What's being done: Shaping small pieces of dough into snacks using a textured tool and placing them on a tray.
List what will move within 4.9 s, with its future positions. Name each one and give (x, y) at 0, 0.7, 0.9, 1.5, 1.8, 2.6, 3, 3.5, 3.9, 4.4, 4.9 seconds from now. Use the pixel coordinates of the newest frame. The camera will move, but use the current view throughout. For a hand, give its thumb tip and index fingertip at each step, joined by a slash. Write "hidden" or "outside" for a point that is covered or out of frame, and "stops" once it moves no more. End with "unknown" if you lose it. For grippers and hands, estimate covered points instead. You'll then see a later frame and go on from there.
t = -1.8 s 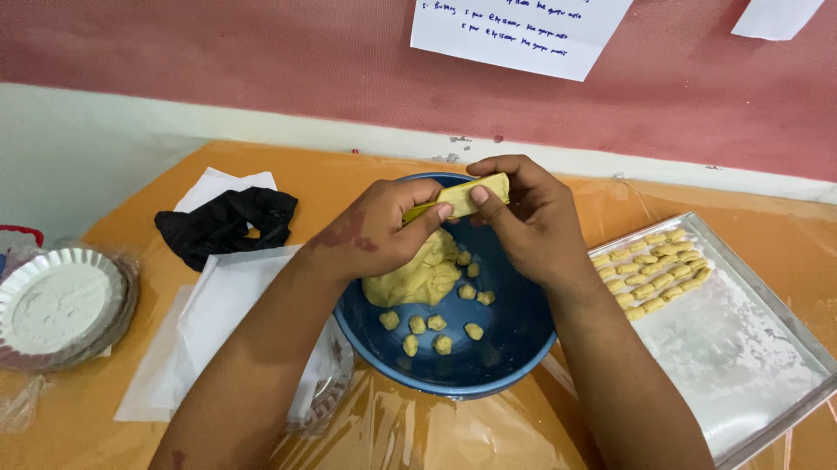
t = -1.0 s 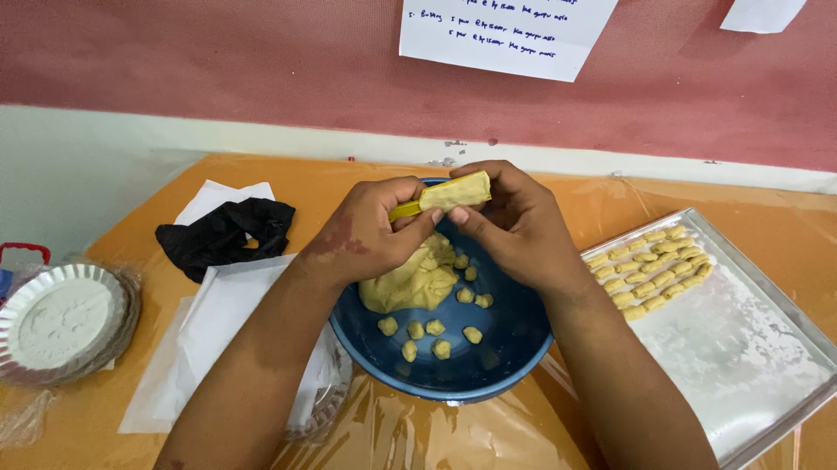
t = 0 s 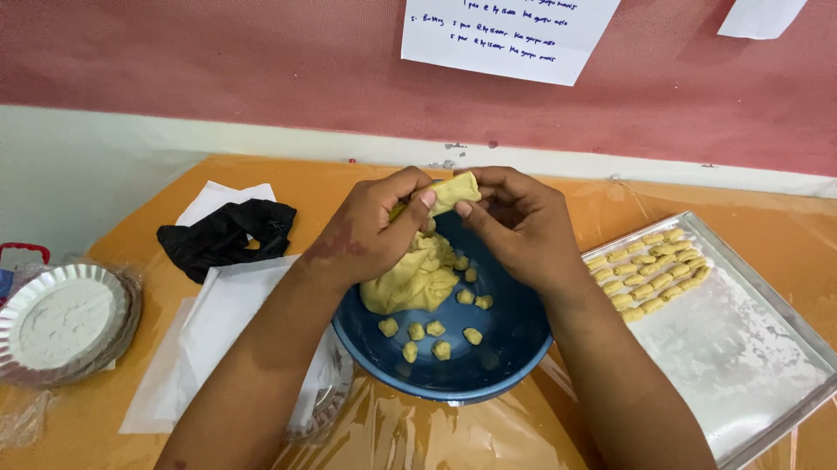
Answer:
small piece of yellow dough: (449, 193) (440, 205) (441, 204) (436, 203) (439, 211) (454, 198) (455, 195) (450, 191) (447, 191) (441, 203) (448, 202)
left hand: (429, 194)/(436, 212) (437, 206)/(427, 220) (432, 207)/(426, 220) (440, 201)/(427, 216) (437, 201)/(426, 225) (427, 193)/(424, 222) (436, 212)/(426, 232) (437, 201)/(412, 225) (438, 197)/(429, 210) (440, 209)/(438, 211) (429, 198)/(439, 218)
right hand: (459, 203)/(459, 174) (469, 190)/(459, 183) (458, 207)/(455, 188) (468, 199)/(453, 184) (462, 202)/(451, 192) (469, 193)/(464, 178) (472, 188)/(468, 173) (455, 205)/(455, 177) (472, 191)/(464, 171) (462, 205)/(460, 193) (473, 190)/(460, 187)

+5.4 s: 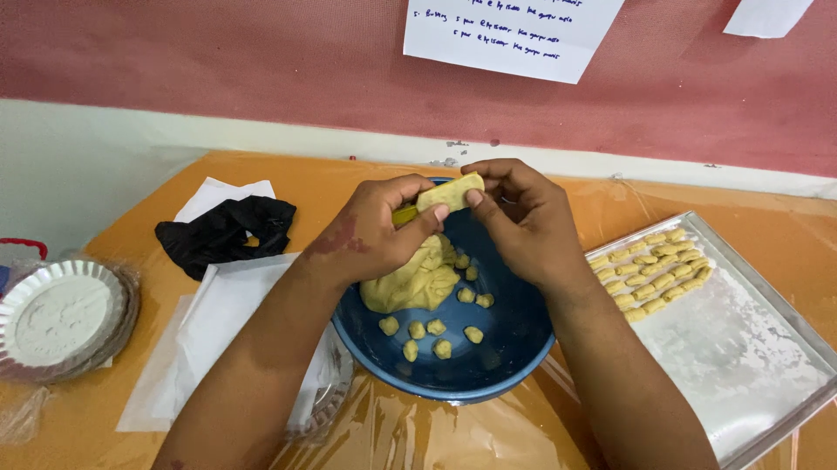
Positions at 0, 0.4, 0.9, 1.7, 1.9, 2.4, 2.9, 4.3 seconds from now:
left hand: (437, 205)/(444, 213) (437, 209)/(448, 209) (437, 209)/(456, 207) (433, 197)/(440, 216) (434, 195)/(438, 219) (436, 205)/(436, 233) (443, 205)/(442, 235) (437, 201)/(435, 219)
right hand: (470, 190)/(465, 171) (485, 180)/(475, 167) (474, 186)/(469, 168) (473, 193)/(465, 173) (478, 189)/(466, 177) (490, 182)/(471, 186) (502, 185)/(453, 178) (463, 194)/(466, 181)

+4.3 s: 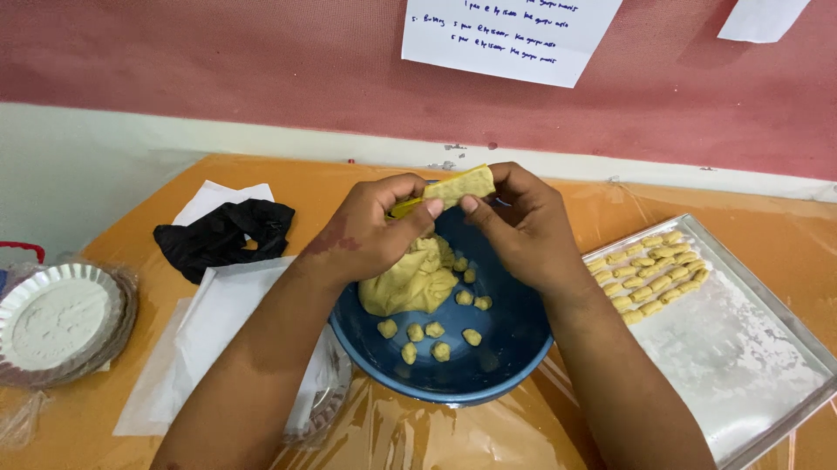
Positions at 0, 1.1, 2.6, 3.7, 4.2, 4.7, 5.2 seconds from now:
yellow ridged plastic paddle: (439, 195) (451, 193) (459, 202) (462, 218) (461, 213) (462, 213) (459, 198)
small piece of yellow dough: (459, 187) (473, 179) (469, 181) (482, 182) (481, 174) (488, 166) (571, 131)
left hand: (436, 203)/(433, 221) (434, 203)/(451, 203) (459, 241)/(463, 244) (450, 252)/(458, 252) (452, 251)/(458, 253) (449, 256)/(469, 247) (446, 241)/(461, 239)
right hand: (462, 196)/(464, 184) (485, 188)/(478, 151) (456, 213)/(470, 171) (486, 180)/(500, 150) (484, 180)/(503, 159) (474, 187)/(487, 150) (580, 138)/(573, 119)

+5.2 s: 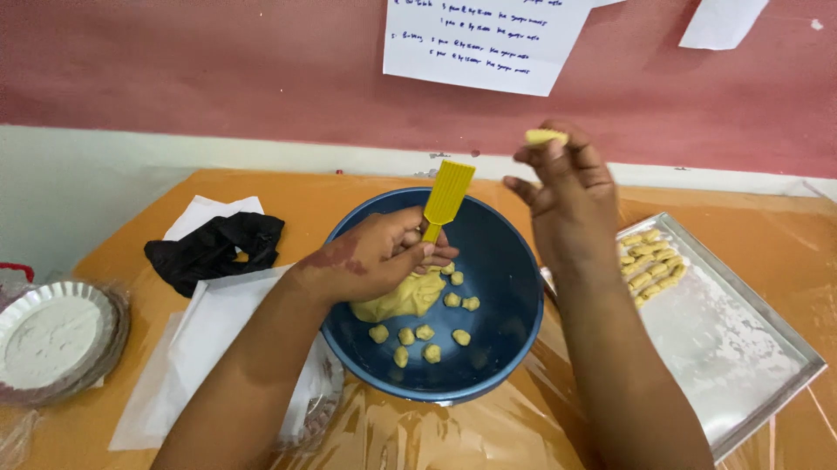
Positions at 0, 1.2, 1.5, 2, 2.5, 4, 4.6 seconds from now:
yellow ridged plastic paddle: (443, 204) (438, 199) (440, 198) (441, 199) (431, 182) (404, 174) (402, 197)
small piece of yellow dough: (545, 137) (633, 319) (605, 338) (604, 338) (603, 338) hidden hidden
small piece of yellow dough: (452, 300) (452, 300) (452, 300) (452, 300) (452, 300) (434, 191) (434, 191)
left hand: (433, 245)/(447, 243) (430, 243)/(446, 240) (429, 241)/(446, 238) (428, 242)/(446, 237) (427, 219)/(434, 218) (398, 190)/(409, 198) (415, 202)/(426, 214)
right hand: (554, 144)/(548, 126) (634, 333)/(633, 313) (603, 345)/(608, 339) (596, 346)/(596, 335) (608, 327)/(617, 316) (424, 202)/(414, 181) (425, 202)/(433, 169)

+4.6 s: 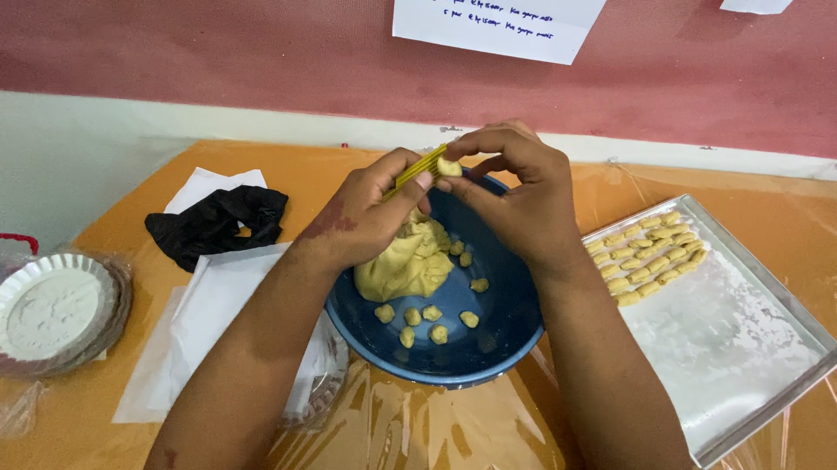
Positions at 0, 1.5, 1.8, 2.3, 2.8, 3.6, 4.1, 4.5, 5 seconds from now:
yellow ridged plastic paddle: (413, 172) (410, 188) (406, 187) (406, 190) (411, 196) (408, 189) (414, 180) (418, 185) (421, 188)
small piece of yellow dough: (449, 166) (437, 177) (433, 176) (434, 179) (436, 189) (431, 177) (441, 169) (445, 175) (445, 182)
left hand: (428, 177)/(438, 190) (431, 188)/(439, 193) (430, 186)/(436, 204) (431, 192)/(435, 195) (434, 197)/(435, 197) (436, 189)/(437, 189) (432, 187)/(432, 209) (431, 186)/(424, 214) (428, 189)/(420, 221)
right hand: (438, 178)/(448, 141) (450, 164)/(440, 157) (444, 175)/(437, 168) (452, 169)/(437, 170) (444, 175)/(439, 172) (441, 181)/(433, 165) (453, 167)/(445, 153) (439, 180)/(434, 160) (447, 172)/(436, 169)

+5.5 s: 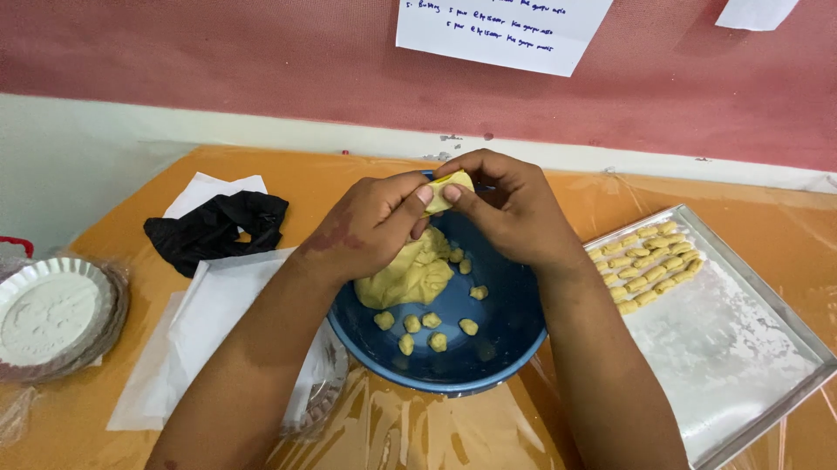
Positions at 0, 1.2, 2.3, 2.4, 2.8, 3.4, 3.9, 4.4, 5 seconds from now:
yellow ridged plastic paddle: (429, 191) (419, 202) (419, 190) (422, 188) (425, 187) (433, 165) (443, 173) (440, 187) (433, 192)
small piece of yellow dough: (449, 189) (447, 194) (445, 182) (448, 180) (460, 184) (442, 198) (439, 208) (438, 217) (429, 223)
left hand: (426, 192)/(420, 229) (437, 203)/(432, 224) (435, 198)/(430, 225) (428, 194)/(425, 225) (436, 192)/(428, 189) (439, 195)/(429, 168) (433, 196)/(431, 176) (432, 200)/(431, 179) (425, 196)/(425, 190)
right hand: (444, 187)/(436, 172) (454, 181)/(442, 176) (459, 169)/(446, 170) (464, 166)/(451, 167) (455, 177)/(447, 163) (447, 186)/(439, 174) (448, 184)/(443, 176) (440, 188)/(436, 185) (437, 197)/(428, 191)

